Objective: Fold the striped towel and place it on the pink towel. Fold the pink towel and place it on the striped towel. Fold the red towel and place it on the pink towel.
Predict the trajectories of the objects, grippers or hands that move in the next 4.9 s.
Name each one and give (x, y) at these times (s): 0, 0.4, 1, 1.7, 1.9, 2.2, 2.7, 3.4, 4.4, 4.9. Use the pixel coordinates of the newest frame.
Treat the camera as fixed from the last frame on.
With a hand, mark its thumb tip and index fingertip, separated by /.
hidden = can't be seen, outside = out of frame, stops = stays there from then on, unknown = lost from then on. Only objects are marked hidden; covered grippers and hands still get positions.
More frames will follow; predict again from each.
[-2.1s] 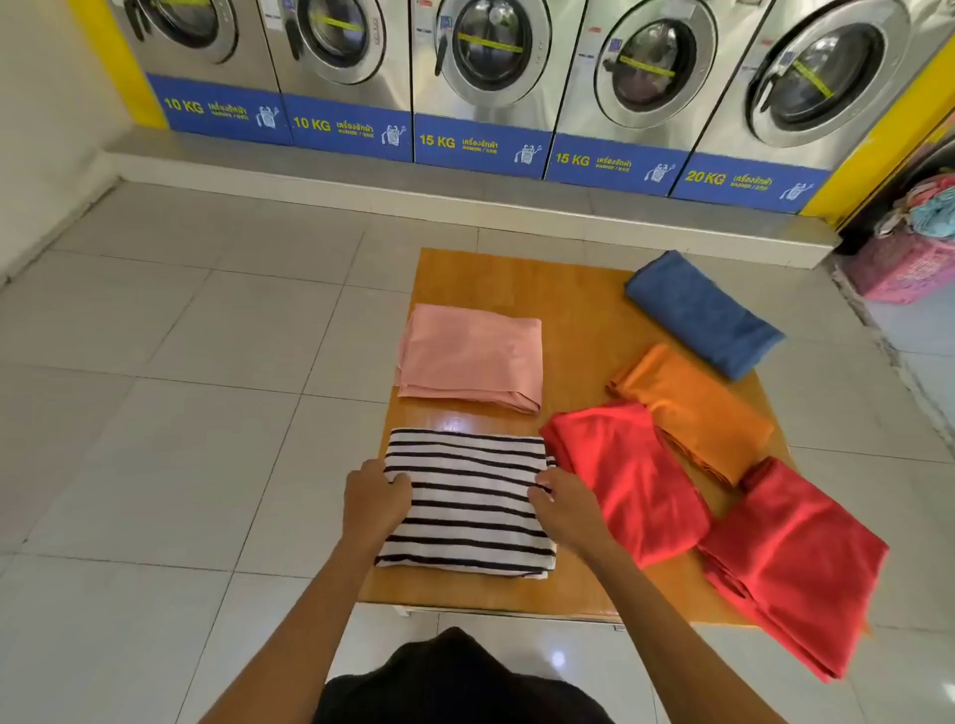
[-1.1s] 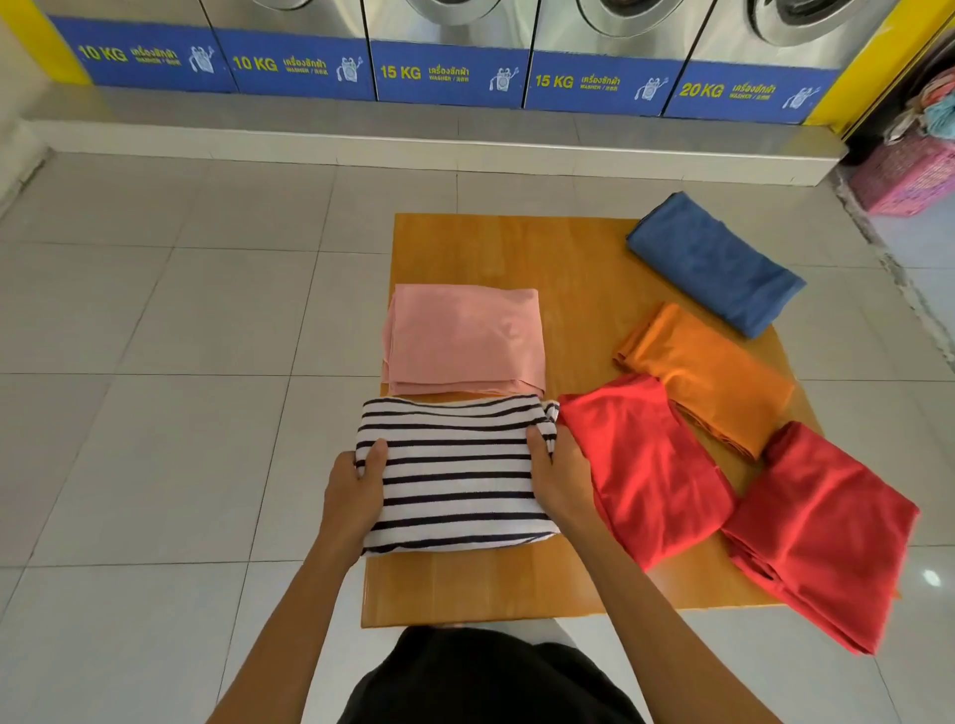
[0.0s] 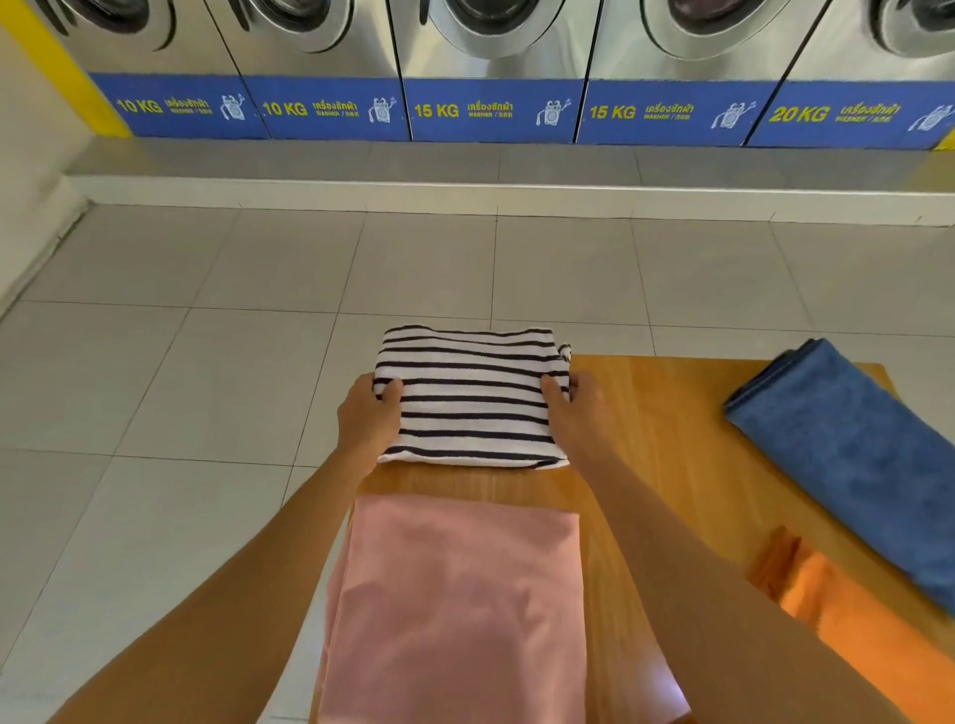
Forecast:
pink folded cloth: (455, 615) (455, 615) (449, 682) (434, 575) (451, 531) (453, 530) (457, 539) stops
red folded cloth: outside outside outside outside outside outside outside outside (436, 718) outside
left hand: (394, 378)/(386, 379) (358, 431)/(347, 413) (360, 640)/(312, 653) (331, 546)/(322, 568) (362, 499)/(352, 531) (364, 504)/(351, 534) (352, 563)/(306, 533) outside (327, 712)/outside outside
right hand: (551, 375)/(559, 375) (585, 429)/(589, 429) (519, 656)/(536, 693) (511, 551)/(522, 546) (516, 506)/(536, 514) (516, 508)/(532, 523) (591, 621)/(590, 610) outside (510, 682)/(543, 681) outside

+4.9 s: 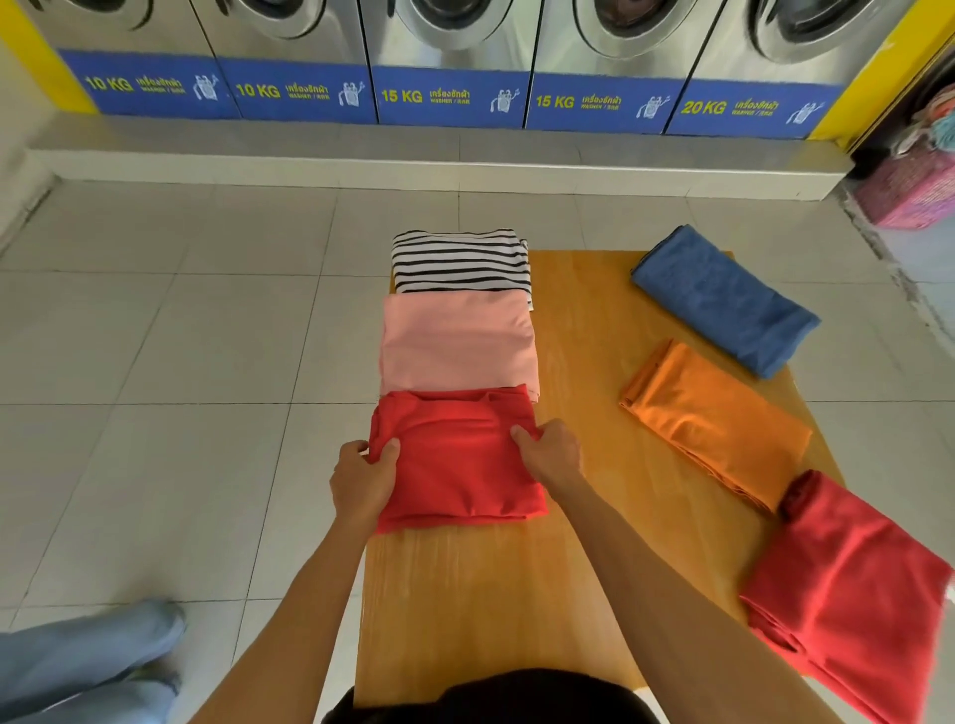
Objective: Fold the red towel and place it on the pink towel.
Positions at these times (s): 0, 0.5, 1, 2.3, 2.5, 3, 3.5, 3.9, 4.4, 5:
darker red folded cloth: (848, 593) (848, 593) (848, 593) (783, 593) (727, 588) (482, 598) (453, 595) (463, 592) (462, 596) (472, 604)
left hand: (395, 440)/(366, 444) (497, 507)/(482, 478) (694, 598)/(688, 586) (750, 557)/(727, 559) (674, 549)/(674, 553) (403, 589)/(409, 592) (370, 581)/(382, 600) (375, 582)/(377, 593) (381, 579)/(349, 562) (445, 488)/(430, 456)
right hand: (513, 425)/(533, 443) (568, 499)/(582, 493) (747, 540)/(747, 535) (862, 567)/(842, 554) (808, 563)/(787, 556) (531, 562)/(529, 538) (500, 564)/(515, 546) (505, 555)/(529, 548) (526, 562)/(556, 554) (546, 497)/(565, 486)

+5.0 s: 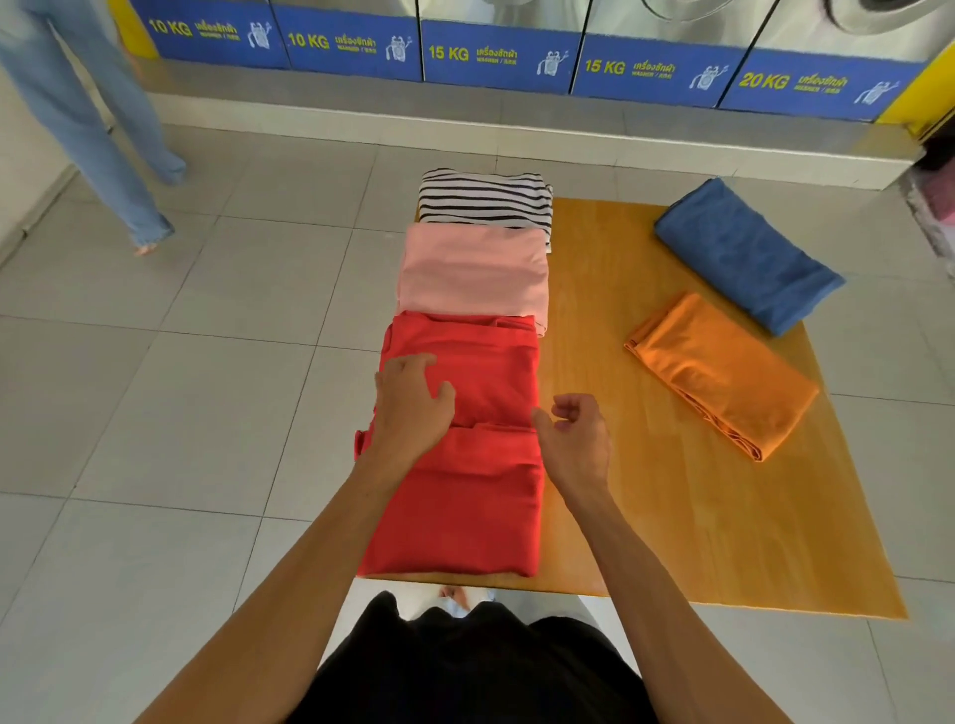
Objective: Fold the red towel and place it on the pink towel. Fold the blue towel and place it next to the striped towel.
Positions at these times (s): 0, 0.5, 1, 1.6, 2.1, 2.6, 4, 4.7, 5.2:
blue folded cloth: (746, 255) (746, 255) (746, 255) (747, 251) (683, 209) (622, 216) (627, 206) stops
left hand: (443, 384)/(433, 358) (598, 294)/(594, 300) (660, 230)/(661, 235) (728, 192)/(683, 223) (635, 175)/(623, 203) (573, 191)/(556, 225) (419, 252)/(402, 283) (420, 249)/(414, 283) (432, 260)/(401, 250)
right hand: (537, 407)/(557, 401) (632, 316)/(655, 313) (781, 269)/(813, 277) (801, 269)/(805, 299) (752, 203)/(742, 224) (681, 198)/(683, 215) (524, 239)/(534, 270) (525, 249)/(538, 273) (532, 256)/(542, 275)

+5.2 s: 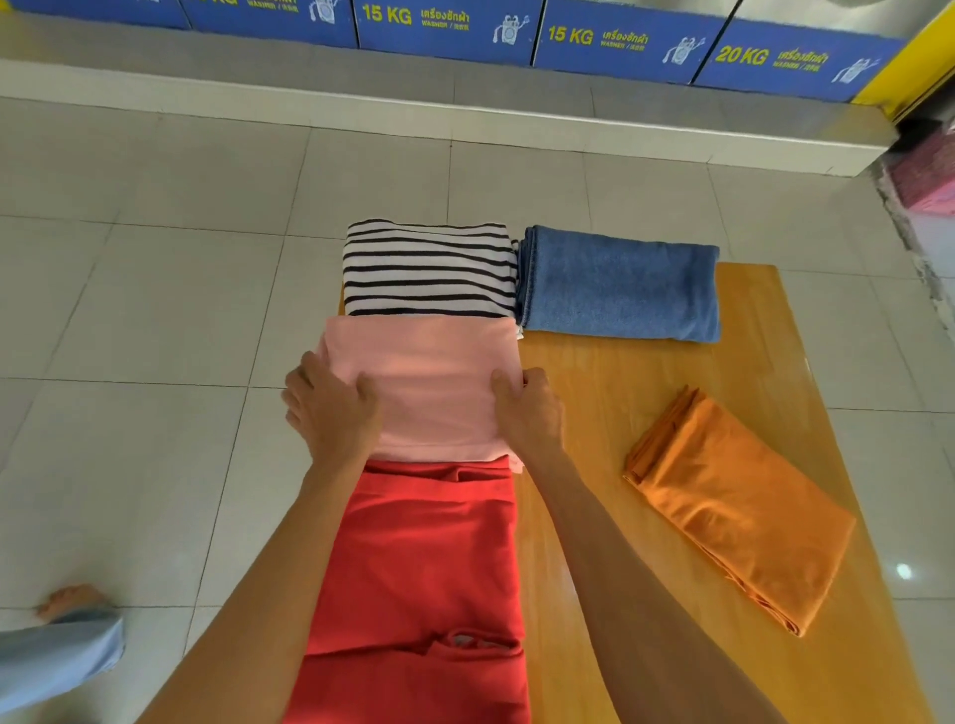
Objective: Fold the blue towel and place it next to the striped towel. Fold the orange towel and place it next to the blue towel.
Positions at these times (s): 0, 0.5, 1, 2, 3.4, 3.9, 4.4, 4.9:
pink folded cloth: (427, 388) (411, 390) (411, 390) (411, 390) (419, 359) (423, 234) (421, 252) (421, 255)
orange folded cloth: (740, 505) (740, 505) (687, 471) (602, 405) stops
left hand: (362, 378)/(318, 363) (646, 442)/(639, 432) (633, 424)/(612, 439) (510, 375)/(507, 367) (328, 308)/(338, 359) (344, 184)/(332, 213) (348, 215)/(337, 234) (361, 223)/(343, 244)
right hand: (501, 366)/(515, 382) (761, 499)/(780, 498) (767, 446)/(774, 464) (630, 361)/(638, 356) (499, 309)/(511, 331) (494, 183)/(520, 205) (486, 216)/(517, 227) (482, 232)/(510, 238)

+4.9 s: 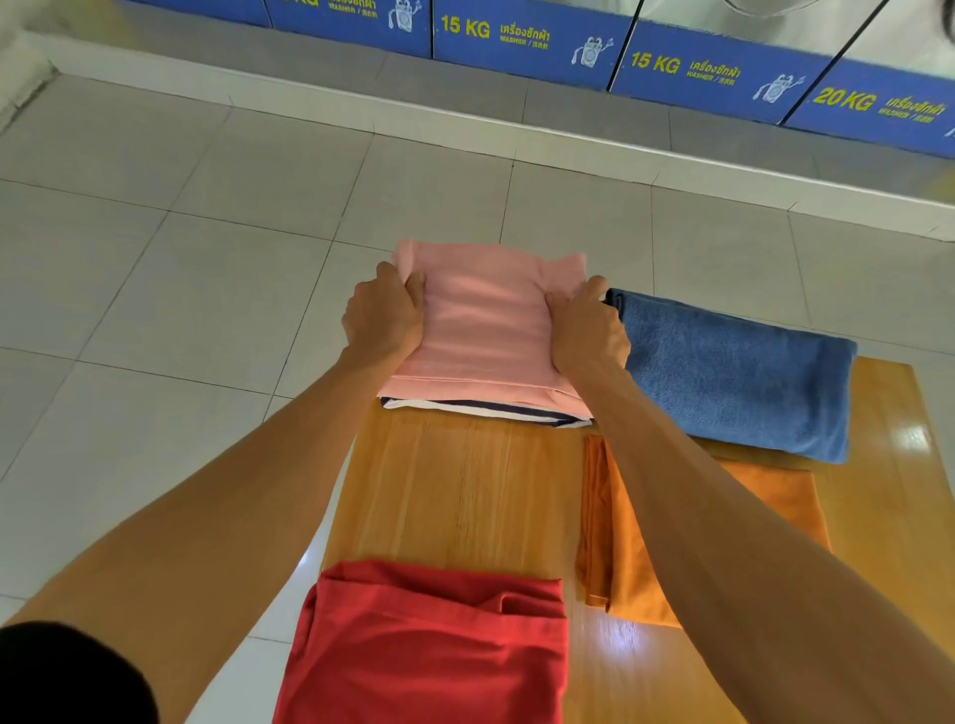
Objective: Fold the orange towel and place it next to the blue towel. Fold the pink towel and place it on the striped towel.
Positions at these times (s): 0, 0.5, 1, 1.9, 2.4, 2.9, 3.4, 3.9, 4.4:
pink folded cloth: (486, 324) (485, 328) (494, 416) stops
red folded cloth: (428, 649) (428, 649) (428, 649) (445, 595) (496, 295) (488, 312) (487, 311) (485, 377) (485, 377)
left hand: (416, 266)/(392, 285) (394, 291)/(371, 307) (330, 584)/(297, 564) (346, 520)/(328, 585) (418, 220)/(414, 249) (416, 264)/(405, 279) (420, 258)/(403, 283) (337, 274)/(359, 302) outside
right hand: (557, 291)/(590, 301) (583, 349)/(583, 299) (574, 617)/(576, 606) (556, 530)/(568, 568) (598, 247)/(608, 264) (570, 276)/(582, 296) (567, 277)/(582, 293) (611, 365)/(621, 343) outside

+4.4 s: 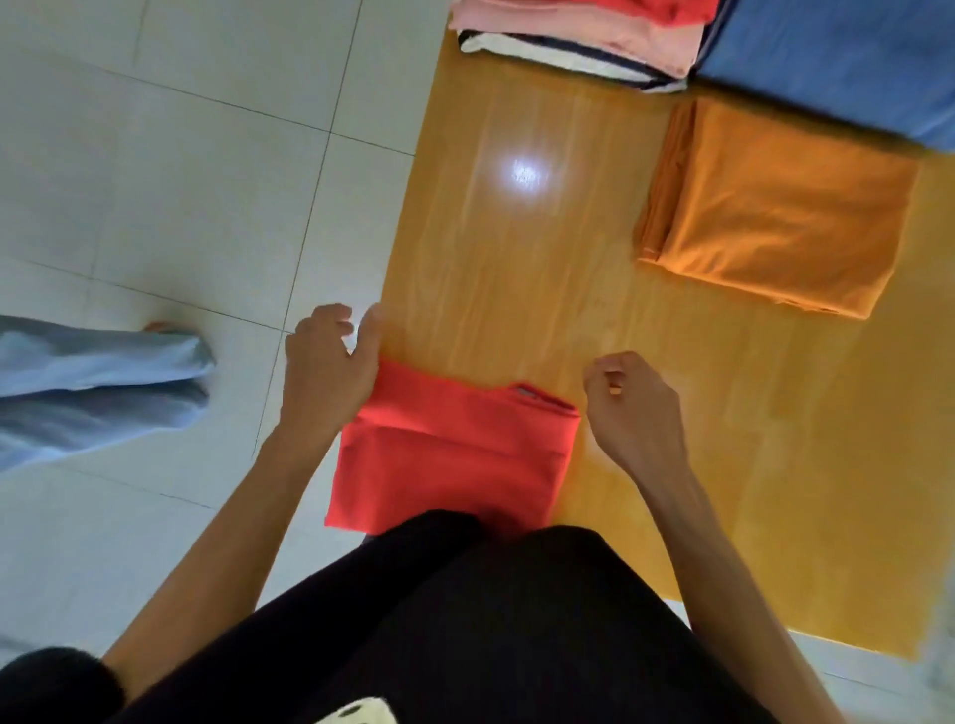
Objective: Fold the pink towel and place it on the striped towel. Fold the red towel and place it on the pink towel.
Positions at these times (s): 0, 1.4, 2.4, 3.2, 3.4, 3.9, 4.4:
darker red folded cloth: (455, 455) (500, 289) outside outside outside outside outside
left hand: (378, 304)/(355, 314) (439, 208)/(423, 242) outside outside outside outside (688, 27)/(688, 45)
right hand: (598, 366)/(595, 364) (577, 246)/(604, 257) outside outside outside outside (897, 30)/(888, 28)

